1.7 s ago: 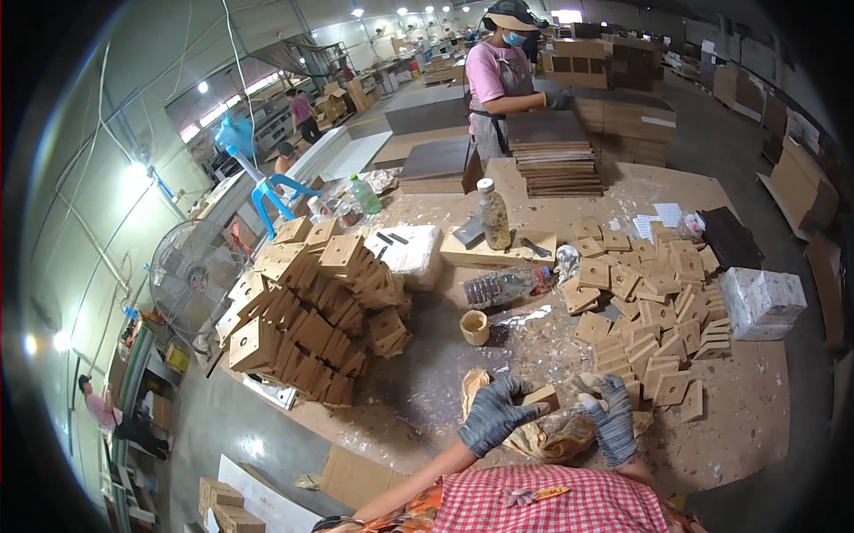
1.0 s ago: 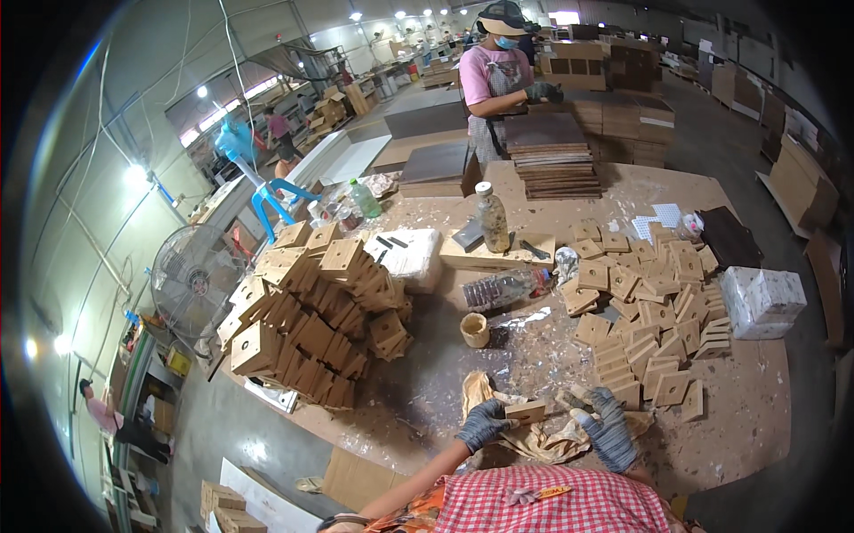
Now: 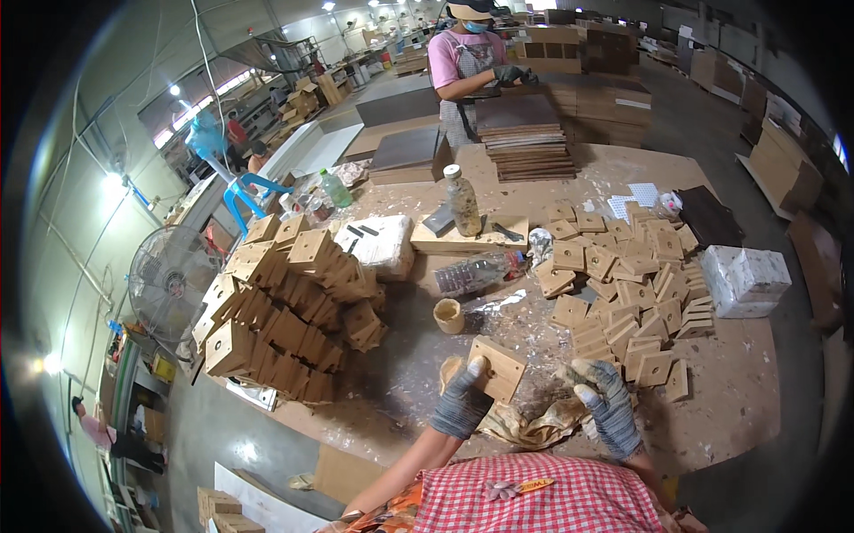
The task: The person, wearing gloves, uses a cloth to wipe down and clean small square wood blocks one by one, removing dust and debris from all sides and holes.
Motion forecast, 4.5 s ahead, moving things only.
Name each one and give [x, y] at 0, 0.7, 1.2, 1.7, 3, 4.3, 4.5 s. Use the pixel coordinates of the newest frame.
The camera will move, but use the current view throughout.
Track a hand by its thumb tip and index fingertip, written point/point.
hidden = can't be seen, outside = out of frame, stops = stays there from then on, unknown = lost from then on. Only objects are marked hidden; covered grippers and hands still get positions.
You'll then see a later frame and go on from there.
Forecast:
square wood block with holes: [495, 369] [519, 400] [518, 393] [518, 379] [521, 391] [510, 383] [507, 380]
small stained cloth wad: [574, 374] [550, 366] [562, 367] [564, 365] [562, 369] [553, 356] [547, 360]
left hand: [481, 364]/[490, 352] [521, 402]/[514, 380] [508, 395]/[512, 371] [508, 380]/[507, 366] [513, 378]/[511, 365] [503, 386]/[521, 375] [494, 377]/[506, 370]
right hand: [579, 390]/[576, 370] [556, 388]/[552, 363] [569, 385]/[565, 363] [572, 384]/[567, 364] [578, 376]/[566, 366] [556, 374]/[555, 350] [554, 382]/[549, 356]

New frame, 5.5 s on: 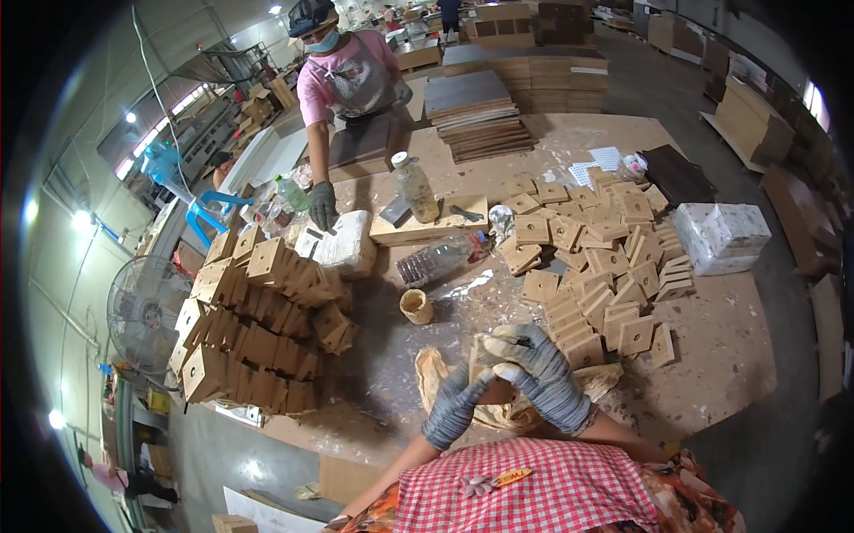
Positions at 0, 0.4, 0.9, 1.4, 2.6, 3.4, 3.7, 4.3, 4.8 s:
square wood block with holes: [486, 373] [483, 369] [475, 352] [475, 356] [477, 348] [481, 346] [483, 353] [500, 377] [474, 350]
small stained cloth wad: [491, 350] [508, 342] [496, 383] [517, 348] [514, 365] [531, 343] [526, 350] [536, 344] [509, 366]
left hand: [485, 374]/[488, 372] [478, 368]/[481, 356] [468, 356]/[476, 350] [466, 356]/[475, 349] [477, 357]/[484, 350] [470, 361]/[480, 348] [471, 365]/[477, 344] [486, 385]/[493, 376] [474, 356]/[479, 343]
right hand: [502, 370]/[491, 344] [518, 363]/[510, 336] [505, 405]/[496, 383] [523, 376]/[521, 347] [516, 394]/[513, 366] [533, 367]/[536, 341] [527, 374]/[532, 346] [542, 364]/[543, 336] [514, 393]/[506, 369]

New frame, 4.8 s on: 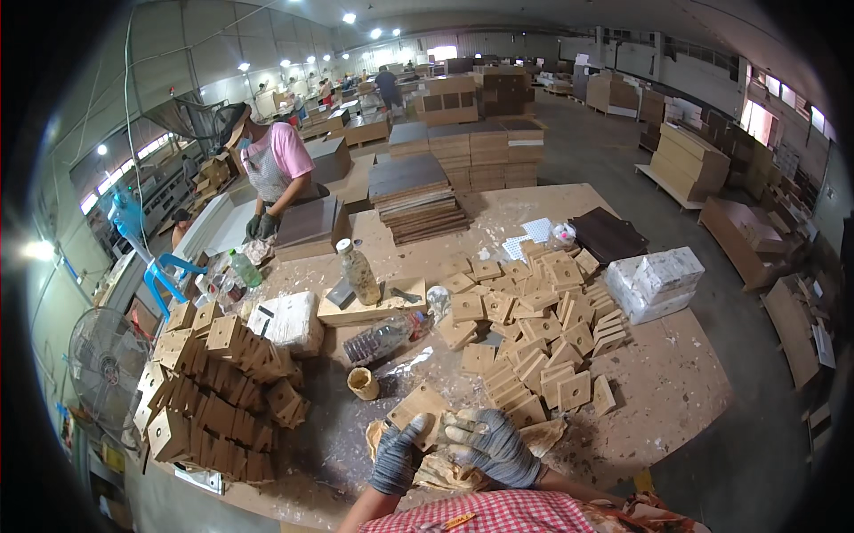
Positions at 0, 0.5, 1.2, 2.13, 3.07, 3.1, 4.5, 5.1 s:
square wood block with holes: [419, 416] [424, 414] [431, 427] [376, 424] [282, 399] stops
small stained cloth wad: [454, 429] [472, 412] [444, 404] [483, 418] [519, 427] [534, 418] [386, 437] [386, 435]
left hand: [421, 422]/[425, 410] [422, 423]/[426, 412] [439, 437]/[433, 422] [379, 428]/[383, 421] [329, 416]/[333, 414] [354, 417]/[359, 414] [403, 436]/[389, 426] [403, 436]/[397, 428]
right hand: [462, 452]/[451, 431] [480, 433]/[481, 410] [452, 425]/[447, 403] [482, 429]/[483, 414] [516, 443]/[516, 427] [530, 431]/[529, 418] [360, 387]/[367, 381] [360, 385]/[365, 381]

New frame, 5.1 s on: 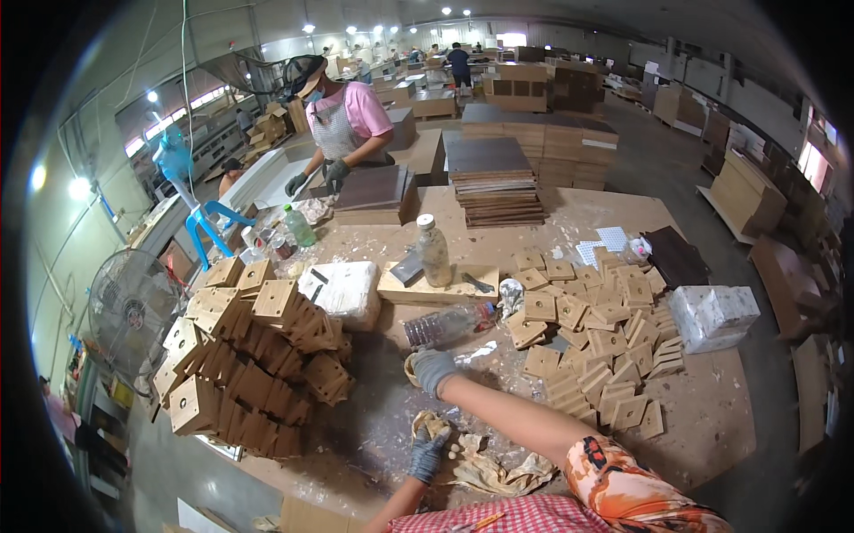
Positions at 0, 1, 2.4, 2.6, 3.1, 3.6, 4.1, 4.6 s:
small stained cloth wad: [428, 426] [427, 426] [464, 426] [471, 431] [475, 427] [451, 425] [481, 444] [481, 443]
left hand: [447, 431]/[441, 421] [440, 425]/[432, 413] [486, 437]/[467, 413] [491, 446]/[472, 417] [488, 445]/[478, 413] [459, 447]/[451, 412] [491, 460]/[483, 429] [486, 465]/[482, 439]
right hand: [410, 371]/[416, 368] [428, 371]/[434, 366] [522, 408]/[511, 410] [520, 421]/[512, 417] [515, 447]/[515, 433] [510, 451]/[504, 437] [524, 437]/[516, 429] [522, 430]/[512, 424]

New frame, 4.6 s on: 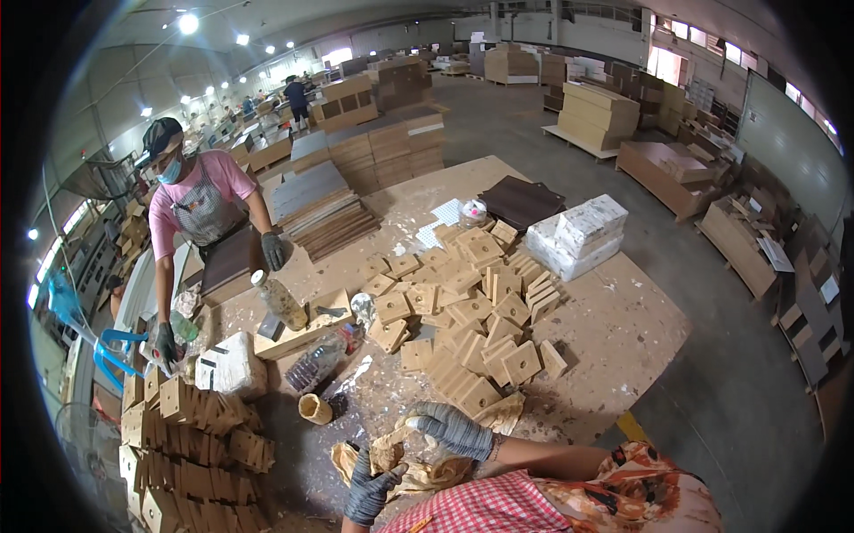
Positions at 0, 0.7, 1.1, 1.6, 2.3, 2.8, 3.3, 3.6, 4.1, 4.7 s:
square wood block with holes: [478, 397] [478, 397] [478, 397] [478, 397] [478, 397] [478, 397] [457, 412] [425, 409] [416, 439] [399, 435]
small stained cloth wad: [386, 452] [365, 451] [366, 451] [366, 460] [445, 428] [495, 387] [473, 394] [457, 382] [425, 410] [407, 423]
left hand: [404, 469]/[389, 448] [388, 464]/[373, 445] [384, 460]/[365, 442] [378, 465]/[364, 454] [461, 443]/[427, 408] [464, 425]/[458, 414] [450, 424]/[450, 419] [409, 405]/[417, 399] [392, 438]/[411, 429] [410, 446]/[407, 431]
right hand: [411, 426]/[404, 424] [414, 459]/[406, 448] [390, 438]/[387, 430] [322, 405]/[318, 392] [453, 435]/[441, 428] [504, 390]/[499, 384] [483, 401]/[476, 393] [475, 387]/[462, 380] [433, 418]/[418, 400] [415, 449]/[400, 422]

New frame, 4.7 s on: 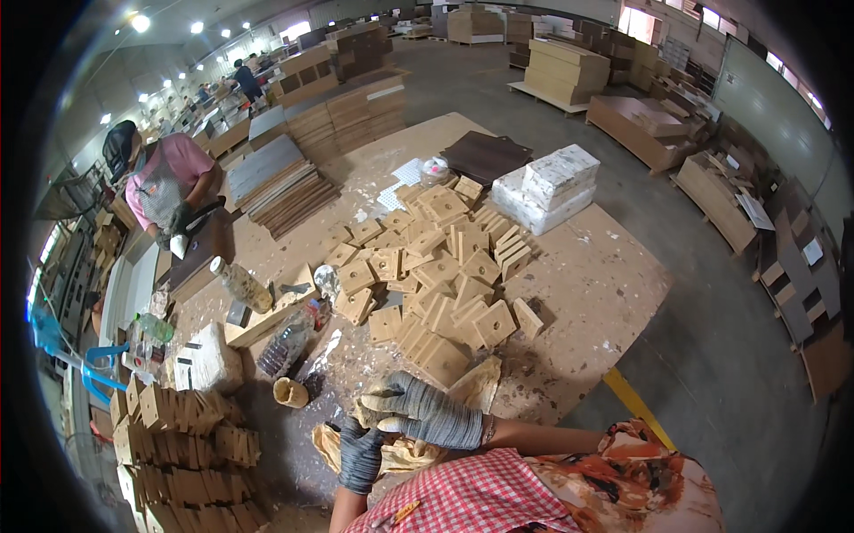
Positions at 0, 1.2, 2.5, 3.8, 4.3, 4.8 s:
square wood block with holes: [370, 414] [354, 429] [375, 438] hidden hidden [388, 428]
small stained cloth wad: [375, 401] [368, 414] [366, 420] [372, 424] [369, 422] [374, 403]
left hand: [385, 424]/[381, 407] [358, 434]/[360, 418] [385, 447]/[383, 440] [417, 451]/[415, 446] [411, 451]/[412, 446] [377, 426]/[385, 412]
right hand: [387, 428]/[368, 400] [385, 432]/[364, 406] [385, 439]/[364, 414] [387, 441]/[367, 416] [384, 441]/[365, 416] [392, 399]/[373, 389]

